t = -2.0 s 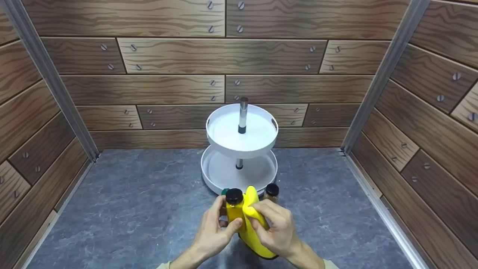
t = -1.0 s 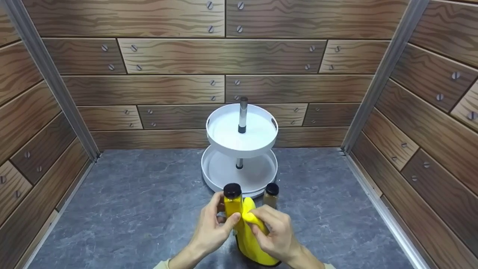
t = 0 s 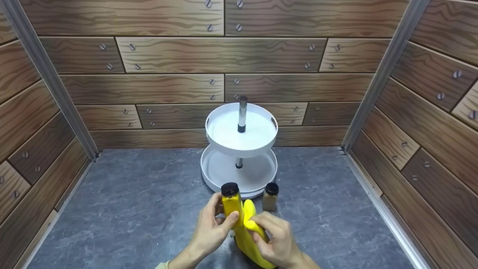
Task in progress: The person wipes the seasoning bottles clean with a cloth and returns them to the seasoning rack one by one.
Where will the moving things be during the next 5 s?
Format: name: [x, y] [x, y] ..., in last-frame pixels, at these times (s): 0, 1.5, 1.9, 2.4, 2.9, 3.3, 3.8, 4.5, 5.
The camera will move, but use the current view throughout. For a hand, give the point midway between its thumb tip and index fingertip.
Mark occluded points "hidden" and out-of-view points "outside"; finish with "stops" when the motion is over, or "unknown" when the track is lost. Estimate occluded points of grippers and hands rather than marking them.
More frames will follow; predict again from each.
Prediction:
yellow seasoning bottle with black cap: [232, 204] [232, 204] [230, 206] [222, 210] [213, 215] [209, 217] [208, 220] [207, 224] [208, 224]
yellow cloth with black trim: [249, 238] [249, 238] [251, 239] [255, 235] [255, 234] [254, 235] [253, 233] [254, 228] [256, 230]
left hand: [245, 204] [244, 205] [241, 207] [233, 212] [222, 219] [217, 223] [216, 225] stops
right hand: [257, 227] [259, 228] [262, 222] [267, 220] [268, 219] [266, 219] [266, 217] [267, 212] [269, 214]

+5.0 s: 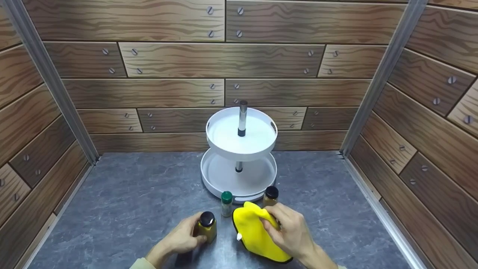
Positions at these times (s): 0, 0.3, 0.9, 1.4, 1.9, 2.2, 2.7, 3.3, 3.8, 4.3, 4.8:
yellow seasoning bottle with black cap: [208, 228] [209, 227] [216, 221] [228, 218] [236, 217] [234, 213] [235, 214] [232, 213] [231, 211] [233, 217] [229, 213]
yellow cloth with black trim: [256, 233] [255, 233] [255, 232] [254, 227] [252, 232] [248, 234] [248, 235] [247, 234] [246, 238] [250, 232] [246, 233]
left hand: [218, 230] [219, 227] [225, 222] [237, 219] [245, 216] [244, 212] [245, 213] [242, 213] [241, 211] [243, 216] [239, 213]
right hand: [269, 217] [268, 217] [267, 215] [263, 210] [256, 213] [256, 223] [257, 220] [254, 225] [253, 230] [254, 218] [250, 238]

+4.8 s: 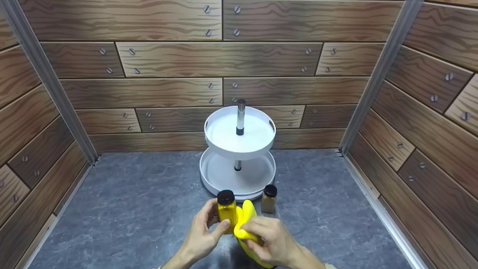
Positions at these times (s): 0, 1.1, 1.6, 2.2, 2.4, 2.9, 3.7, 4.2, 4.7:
yellow seasoning bottle with black cap: [228, 211] [218, 219] [207, 223] [206, 227] [206, 228] [206, 228] [210, 224] [222, 222] [230, 223]
left hand: [237, 211] [227, 221] [216, 226] [215, 232] [215, 232] [217, 230] [223, 225] [235, 223] [242, 220]
right hand: [249, 236] [258, 225] [264, 221] [264, 221] [264, 221] [262, 222] [262, 221] [260, 215] [249, 220]

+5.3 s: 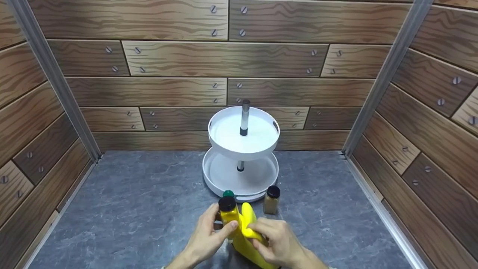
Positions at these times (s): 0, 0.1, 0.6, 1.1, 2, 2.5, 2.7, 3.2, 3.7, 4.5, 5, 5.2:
yellow cloth with black trim: [247, 238] [249, 237] [253, 230] [248, 235] [250, 238] [247, 240] [246, 242] [245, 242] [254, 244] [279, 238] [291, 235] [299, 233]
right hand: [257, 235] [257, 234] [256, 218] [255, 230] [254, 221] [255, 228] [255, 234] [256, 235] [270, 230] [296, 222] [310, 216] [318, 213]

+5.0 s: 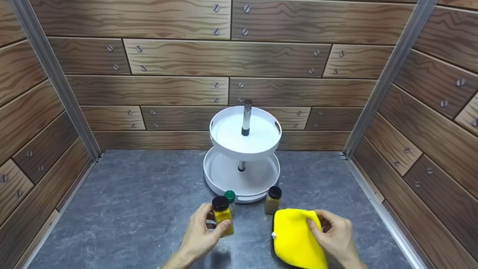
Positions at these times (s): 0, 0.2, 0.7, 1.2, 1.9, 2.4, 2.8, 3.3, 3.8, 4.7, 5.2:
yellow seasoning bottle with black cap: [223, 215] [223, 215] [222, 215] [220, 215] [219, 208] [216, 190] [214, 175] [218, 169] [224, 170] [227, 173] [228, 173]
yellow cloth with black trim: [297, 238] [304, 236] [322, 231] [323, 231] [331, 234] stops
left hand: [236, 214] [236, 214] [235, 214] [233, 213] [231, 208] [228, 192] [224, 179] [227, 173] [231, 174] stops
right hand: [312, 217] [320, 214] [343, 215] [346, 221] [315, 207] [280, 205] [258, 203] [250, 199] stops

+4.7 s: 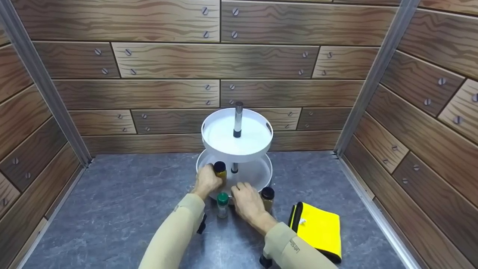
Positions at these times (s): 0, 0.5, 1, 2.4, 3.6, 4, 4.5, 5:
yellow cloth with black trim: [317, 229] [317, 229] [317, 229] [317, 229] [316, 229] [316, 229] [308, 228] [298, 224]
left hand: [225, 179] [224, 175] [217, 176] [227, 208] [230, 208] [229, 208] [227, 209] [235, 217]
right hand: [241, 196] [242, 198] [248, 198] [324, 207] [334, 220] [331, 214] [319, 207] [310, 207]

